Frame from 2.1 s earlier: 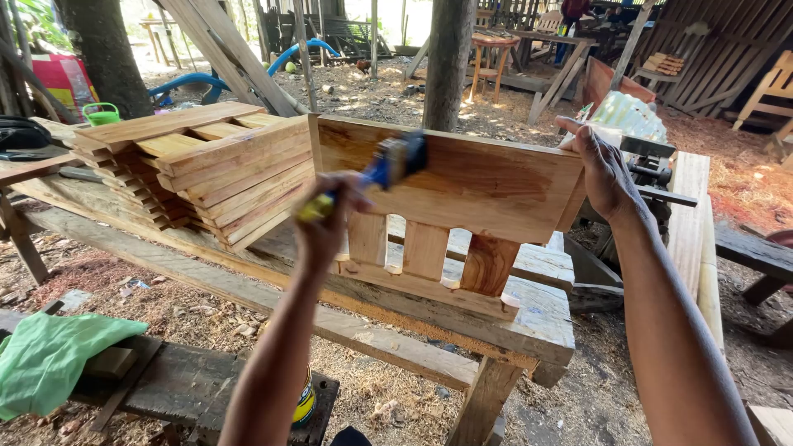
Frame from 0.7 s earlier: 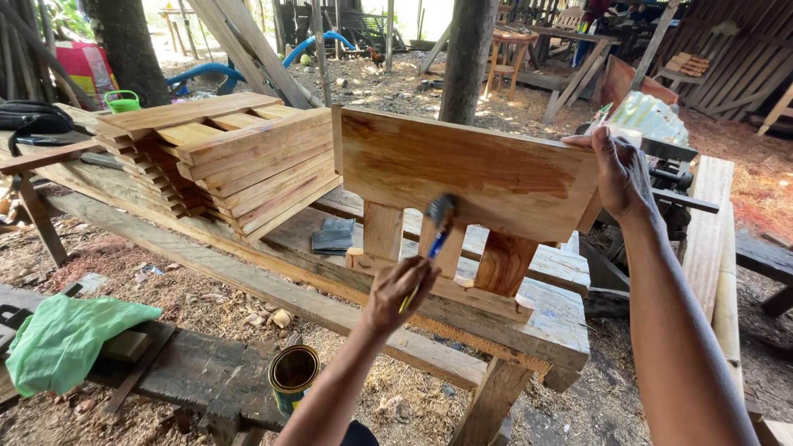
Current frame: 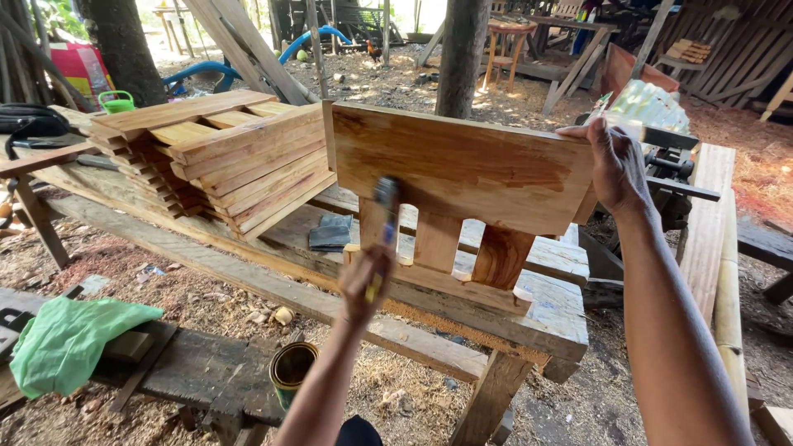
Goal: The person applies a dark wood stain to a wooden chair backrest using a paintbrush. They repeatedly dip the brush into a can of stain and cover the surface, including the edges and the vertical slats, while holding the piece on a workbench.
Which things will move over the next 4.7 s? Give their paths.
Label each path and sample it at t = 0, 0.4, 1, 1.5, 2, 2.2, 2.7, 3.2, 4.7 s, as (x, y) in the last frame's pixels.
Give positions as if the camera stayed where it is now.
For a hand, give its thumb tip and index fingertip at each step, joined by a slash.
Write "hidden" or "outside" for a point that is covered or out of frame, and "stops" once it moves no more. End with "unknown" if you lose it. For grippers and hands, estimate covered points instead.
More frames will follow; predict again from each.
blue and yellow paintbrush: (387, 233) (308, 212) (330, 246) (318, 241) (382, 222) (360, 207) (396, 216) (318, 213) (274, 145)
left hand: (391, 254)/(392, 252) (285, 224)/(289, 225) (303, 262)/(316, 265) (288, 258)/(300, 259) (362, 238)/(368, 230) (345, 225)/(347, 214) (420, 243)/(419, 236) (313, 228)/(316, 226) (262, 154)/(267, 154)
right hand: (602, 117)/(562, 135) (600, 119)/(563, 135) (598, 119)/(561, 135) (597, 120)/(564, 133) (580, 127)/(558, 141) (583, 128)/(558, 142) (591, 129)/(562, 143) (593, 124)/(560, 136) (608, 121)/(567, 132)

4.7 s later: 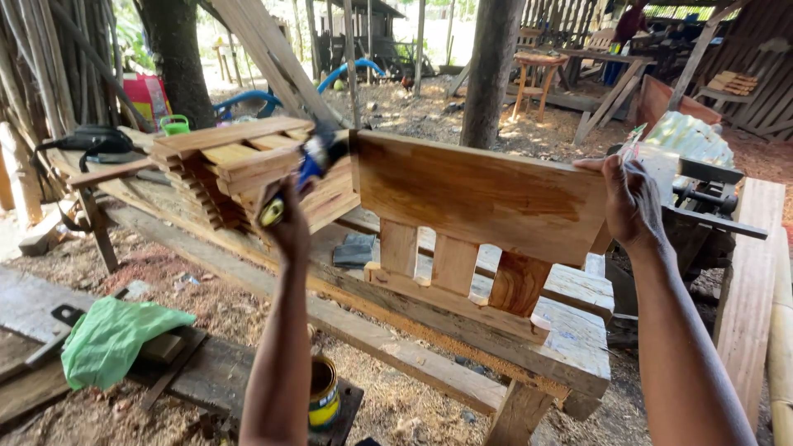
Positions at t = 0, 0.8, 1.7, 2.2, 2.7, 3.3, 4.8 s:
blue and yellow paintbrush: (307, 170) (448, 246) (429, 248) (449, 257) (599, 306) (556, 246) (309, 321)
left hand: (296, 178)/(301, 178) (430, 261)/(434, 254) (433, 266)/(433, 258) (447, 274)/(447, 274) (598, 339)/(594, 336) (522, 262)/(530, 255) (304, 308)/(306, 313)
right hand: (615, 153)/(580, 162) (632, 136)/(574, 160) (633, 137)/(574, 160) (634, 139)/(573, 160) (639, 133)/(571, 160) (649, 134)/(603, 126) (637, 143)/(594, 142)

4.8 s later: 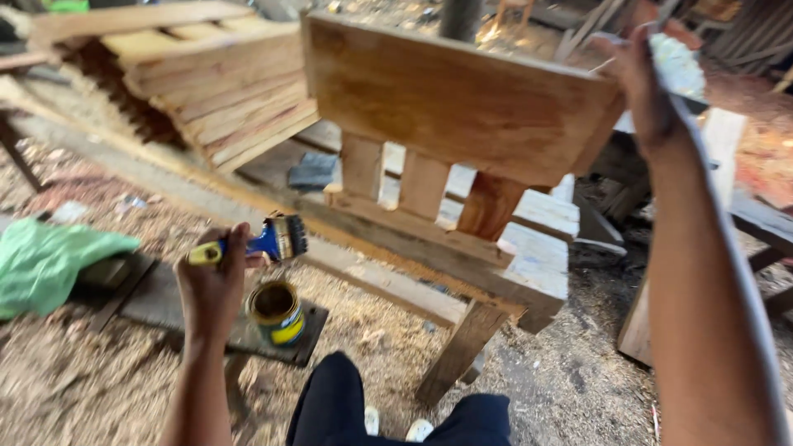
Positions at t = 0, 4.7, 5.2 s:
blue and yellow paintbrush: (258, 244) (265, 282) (257, 284)
left hand: (249, 230)/(253, 236) (271, 267)/(266, 267) (252, 262)/(255, 264)
right hand: (653, 34)/(595, 38) (591, 83)/(565, 71) (597, 82)/(563, 82)

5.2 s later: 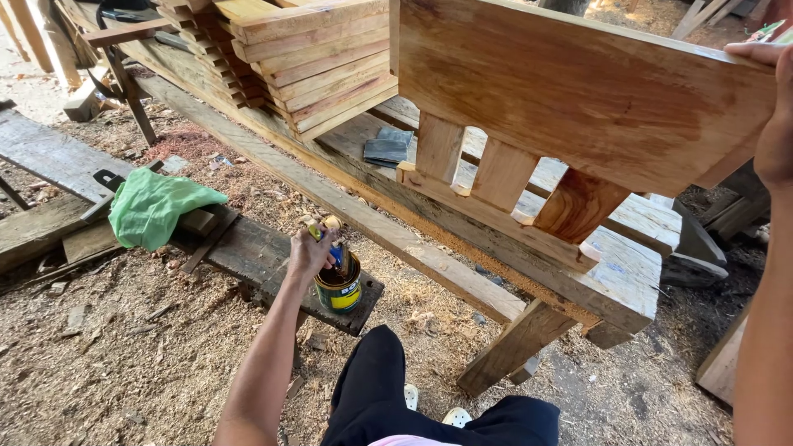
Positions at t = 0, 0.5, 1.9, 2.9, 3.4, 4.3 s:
blue and yellow paintbrush: (333, 251) (323, 237) (665, 163) (631, 140) (656, 119) (587, 185)
left hand: (331, 230)/(333, 232) (301, 219)/(305, 229) (669, 224)/(668, 204) (598, 154)/(606, 147) (623, 122)/(627, 116) (561, 205)/(567, 201)
right hand: (786, 75)/(729, 72) outside/(775, 34) outside/(786, 10) outside/(774, 23) outside/(791, 11) outside/(790, 9)

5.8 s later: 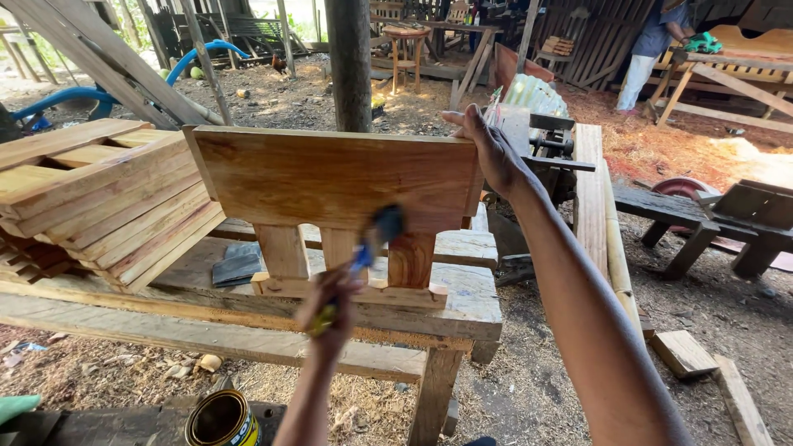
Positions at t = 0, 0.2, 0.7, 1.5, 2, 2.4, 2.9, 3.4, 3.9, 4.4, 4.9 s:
blue and yellow paintbrush: (361, 258) (271, 267) (417, 271) (423, 270) (258, 247) (422, 248) (329, 226) (303, 217) (368, 197) (161, 212) (276, 249)
left hand: (343, 280)/(347, 272) (257, 300)/(259, 288) (406, 289)/(406, 284) (427, 310)/(423, 308) (274, 267)/(274, 264) (415, 275)/(420, 271) (356, 255)/(352, 250) (291, 243)/(293, 237) (338, 217)/(347, 210) (164, 239)/(161, 229) (251, 271)/(269, 273)
right hand: (476, 108)/(444, 113) (469, 112)/(442, 118) (469, 116)/(443, 134) stops

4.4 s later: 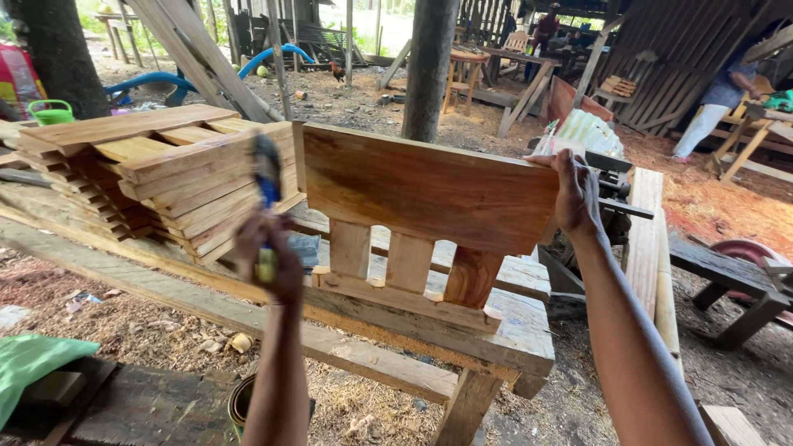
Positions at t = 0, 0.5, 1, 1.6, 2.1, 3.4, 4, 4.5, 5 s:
blue and yellow paintbrush: (266, 196) (354, 245) (316, 254) (385, 273) (312, 261) (354, 218) (359, 193) (226, 182) (230, 222)
slatted wooden chair backrest: (419, 214) (419, 213) (418, 213) (420, 216) (420, 216) (421, 213) (421, 213) (420, 219) (410, 235)
left hand: (264, 220)/(263, 211) (331, 262)/(344, 266) (298, 282)/(305, 276) (371, 298)/(380, 296) (294, 289)/(300, 280) (333, 230)/(338, 234) (365, 217)/(365, 215) (208, 206)/(212, 200) (194, 256)/(209, 249)
right hand: (571, 149)/(532, 158) (569, 146)/(531, 155) (565, 147)/(530, 157) (561, 148)/(533, 156) (562, 147)/(533, 154) (568, 150)/(531, 158) (569, 149)/(534, 159) (571, 163)/(535, 167) (526, 206)/(532, 194)

